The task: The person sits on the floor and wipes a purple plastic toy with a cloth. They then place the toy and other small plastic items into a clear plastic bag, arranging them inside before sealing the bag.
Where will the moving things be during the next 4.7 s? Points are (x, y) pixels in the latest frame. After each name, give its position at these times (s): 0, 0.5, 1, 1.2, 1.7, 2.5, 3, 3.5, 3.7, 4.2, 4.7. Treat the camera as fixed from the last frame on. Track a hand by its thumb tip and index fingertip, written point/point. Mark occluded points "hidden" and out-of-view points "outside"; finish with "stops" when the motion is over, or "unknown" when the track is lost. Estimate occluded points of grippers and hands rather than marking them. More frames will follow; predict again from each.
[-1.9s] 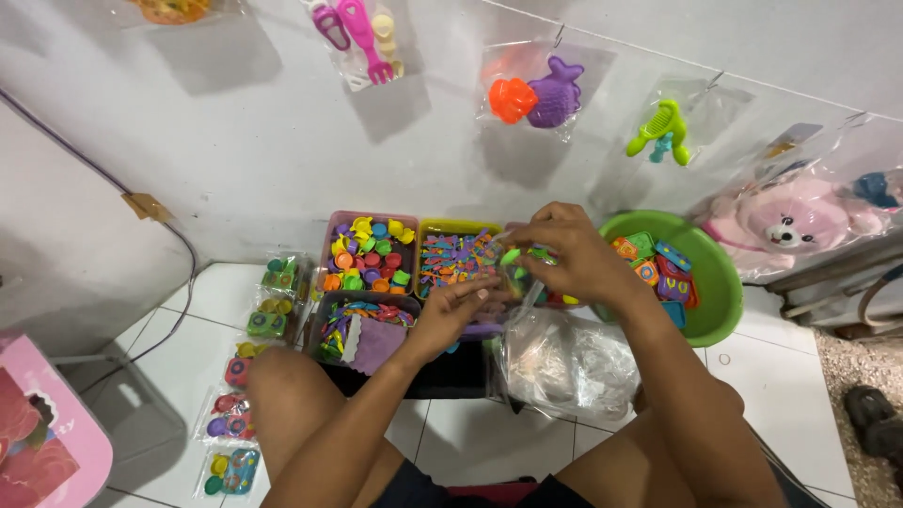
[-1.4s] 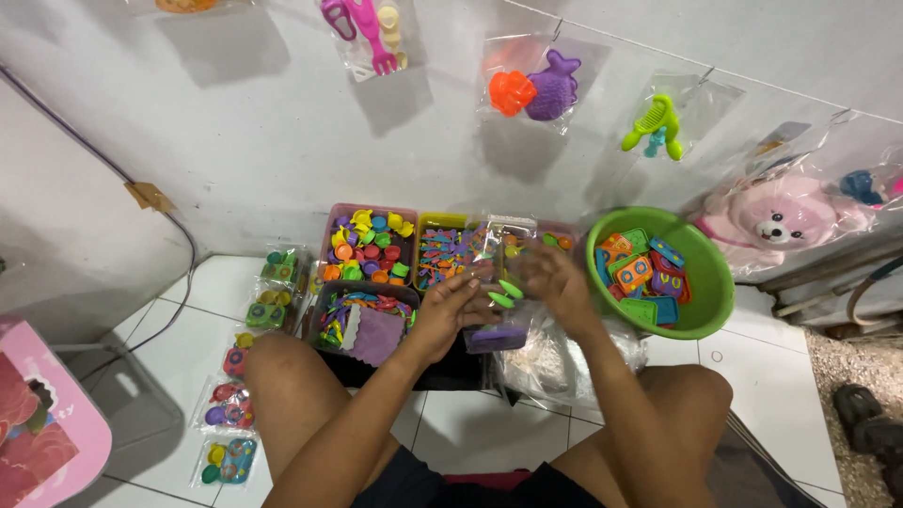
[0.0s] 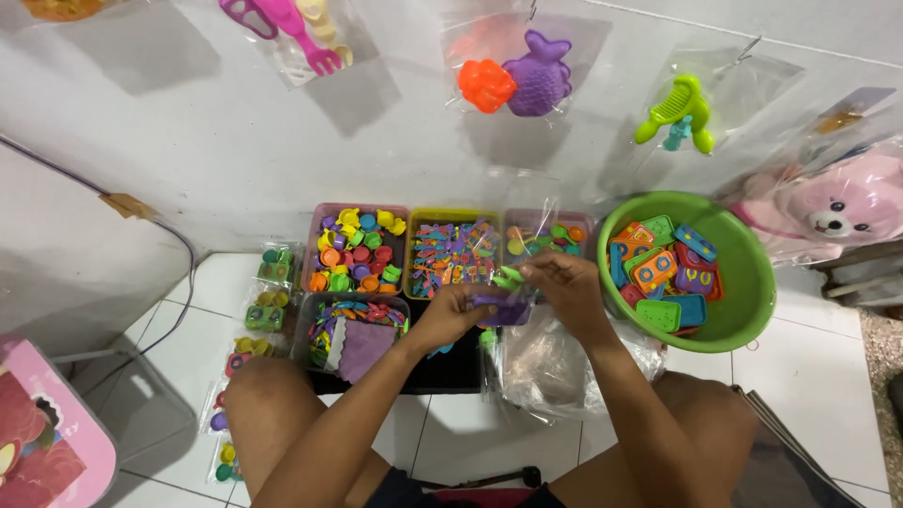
clear plastic bag: (515, 261) (509, 245) (503, 242) (502, 239) (498, 239) (514, 240) (526, 241) (505, 243) (502, 256) (503, 255) (508, 250)
pair of small green toy vegetables: (506, 278) (504, 287) (500, 286) (500, 283) (499, 286) (500, 288) (507, 299) (496, 306) stops
right hand: (521, 272)/(522, 267) (511, 280)/(512, 267) (512, 285)/(515, 273) (514, 284)/(516, 277) (514, 283)/(517, 269) (514, 285)/(518, 273) (505, 277)/(509, 269) (514, 284)/(513, 274) (511, 287)/(511, 280) (509, 283)/(511, 281) (503, 283)/(505, 279)

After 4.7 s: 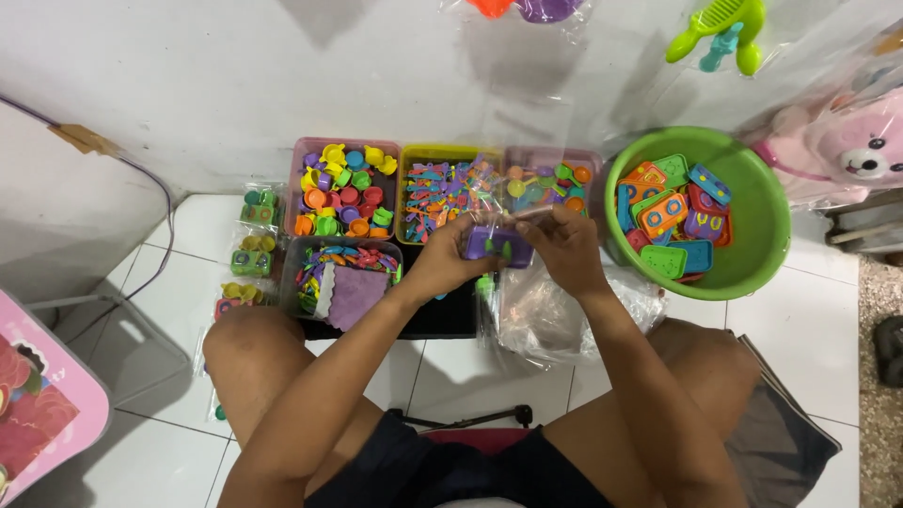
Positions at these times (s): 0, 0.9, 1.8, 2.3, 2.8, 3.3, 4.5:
clear plastic bag: (515, 186) (463, 232) (423, 196) (431, 203) (488, 236) (496, 233) (481, 235)
purple toy stove: (497, 247) (473, 274) (422, 239) (427, 244) (462, 274) (470, 268) (465, 276)
pair of small green toy vegetables: (498, 247) (475, 278) hidden hidden hidden hidden hidden
blue toy utensil set: (439, 295) (439, 295) (425, 310) (430, 299) (490, 198) (509, 205) (472, 231)
left hand: (502, 269)/(498, 228) (436, 204)/(464, 199) (418, 186)/(431, 189) (418, 184)/(435, 184) (476, 233)/(493, 232) (477, 238)/(492, 229) (470, 238)/(480, 241)
right hand: (509, 222)/(510, 219) (489, 256)/(484, 240) (427, 335)/(426, 336) (468, 290)/(457, 280) (542, 193)/(561, 182) (527, 196)/(537, 183) (498, 217)/(538, 146)

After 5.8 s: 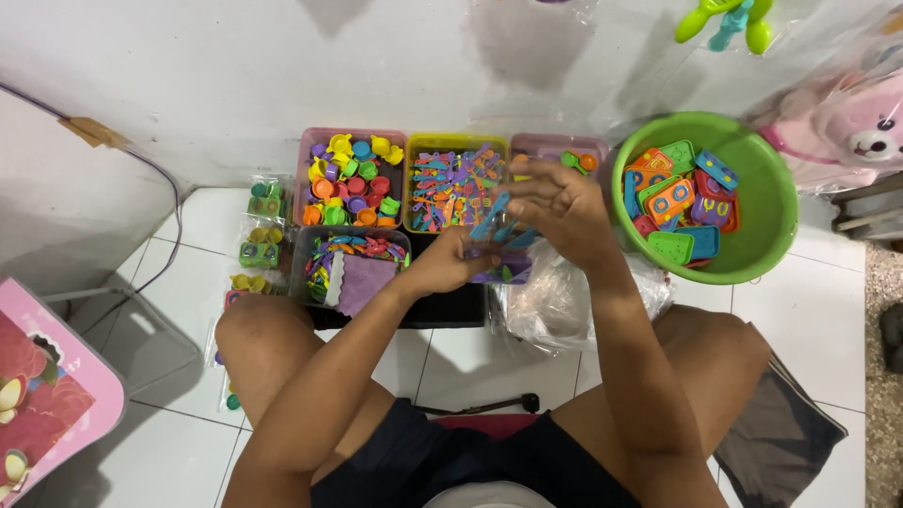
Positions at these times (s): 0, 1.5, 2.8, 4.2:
clear plastic bag: (508, 219) (483, 203) (496, 177) (486, 197)
purple toy stove: (502, 268) (486, 250) (494, 258) (509, 287)
pair of small green toy vegetables: (505, 271) (487, 248) (495, 258) (511, 287)
blue toy utensil set: (502, 226) (471, 208) (490, 196) (500, 237)
left hand: (497, 266)/(507, 256) (479, 229)/(485, 214) (496, 248)/(503, 219) (490, 269)/(496, 252)
right hand: (510, 208)/(515, 165) (501, 222)/(506, 216) (525, 195)/(530, 190) (546, 239)/(543, 228)

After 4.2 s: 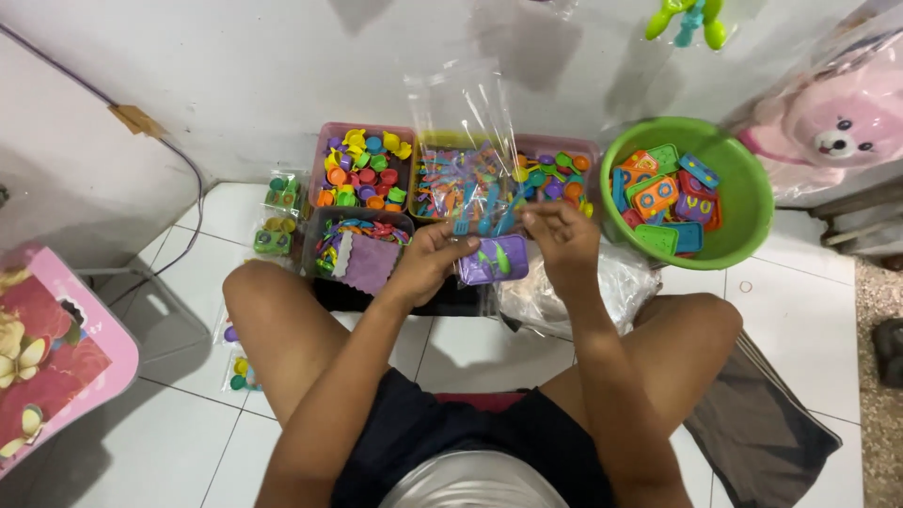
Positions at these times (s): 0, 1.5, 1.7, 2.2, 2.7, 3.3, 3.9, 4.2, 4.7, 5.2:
clear plastic bag: (473, 176) (494, 291) (488, 306) (484, 320) (484, 325) (480, 332) (480, 332) (481, 331) (481, 331) (484, 319)
purple toy stove: (492, 260) (494, 370) (485, 372) (478, 364) (473, 363) (468, 353) (466, 352) (465, 353) (468, 359) (475, 347)
pair of small green toy vegetables: (494, 260) (494, 374) (485, 373) (478, 366) (472, 367) (467, 358) (464, 355) (463, 362) (463, 364) hidden
blue toy utensil set: (485, 213) (493, 342) (488, 345) (482, 345) (479, 339) (467, 340) (460, 333) (457, 342) (469, 348) hidden
left hand: (476, 243)/(482, 230) (475, 366)/(485, 346) (454, 362)/(467, 344) (456, 348)/(473, 340) (455, 345)/(469, 329) (452, 342)/(462, 325) (459, 357)/(459, 323) (458, 358)/(461, 325) (454, 344)/(463, 329) (460, 352)/(466, 321)
right hand: (525, 214)/(524, 206) (505, 336)/(507, 322) (493, 340)/(497, 335) (502, 333)/(502, 330) (501, 325)/(496, 322) (497, 324)/(497, 324) (497, 326)/(492, 319) (486, 334)/(482, 332) (502, 328)/(495, 315) (505, 323)/(499, 313)

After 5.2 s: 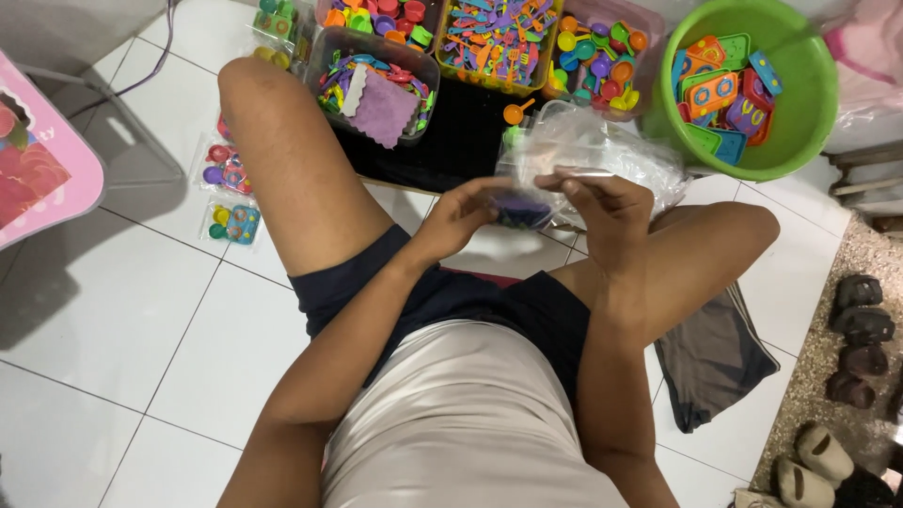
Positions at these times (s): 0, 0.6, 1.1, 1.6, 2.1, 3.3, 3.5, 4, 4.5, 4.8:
clear plastic bag: (536, 181) (517, 53) outside (508, 26) outside outside outside outside (541, 12) (541, 20)
purple toy stove: (519, 210) (504, 132) (488, 52) (494, 72) (511, 46) (490, 12) (488, 10) (497, 6) (515, 66) (515, 63)
green toy cup: (512, 137) (512, 137) hidden hidden hidden hidden (485, 125) (586, 14) outside outside
left hand: (497, 216)/(510, 184) (497, 65)/(516, 52) (481, 16)/(506, 7) (489, 40)/(503, 26) outside outside outside outside (529, 3)/outside (529, 2)/(542, 2)
right hand: (565, 185)/(560, 172) (542, 110)/(538, 99) (511, 121)/(509, 112) (508, 123)/(511, 118) (515, 125)/(512, 93) (507, 145)/(502, 144) (481, 131)/(482, 110) (585, 21)/outside outside outside

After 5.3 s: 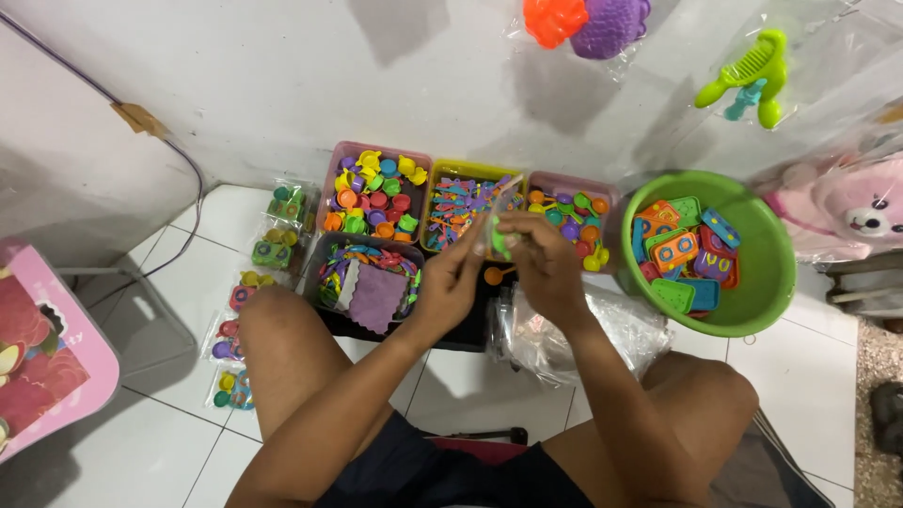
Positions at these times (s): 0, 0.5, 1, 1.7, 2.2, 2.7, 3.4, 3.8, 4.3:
clear plastic bag: (491, 223) (496, 234) (502, 255) (503, 255) (505, 251) (506, 250) (497, 248) (486, 243) (481, 237)
purple toy stove: (482, 276) (487, 262) (485, 285) (480, 285) (480, 283) (484, 266) (476, 269) (470, 263) (466, 259)
green toy cup: (502, 237) (528, 250) (564, 241) (537, 235) (530, 242) (521, 241) (482, 259) (476, 255) (474, 251)
left hand: (479, 252)/(483, 221) (504, 267)/(456, 190) (490, 247)/(492, 235) (494, 246)/(491, 234) (496, 246)/(496, 230) (493, 243)/(494, 230) (487, 239)/(486, 227) (480, 234)/(479, 221) (472, 227)/(469, 214)
right hand: (507, 239)/(498, 230) (505, 249)/(504, 235) (542, 248)/(541, 236) (523, 253)/(527, 225) (528, 234)/(528, 226) (535, 235)/(541, 202) (525, 258)/(521, 258) (498, 284)/(488, 274) (483, 294)/(488, 295)

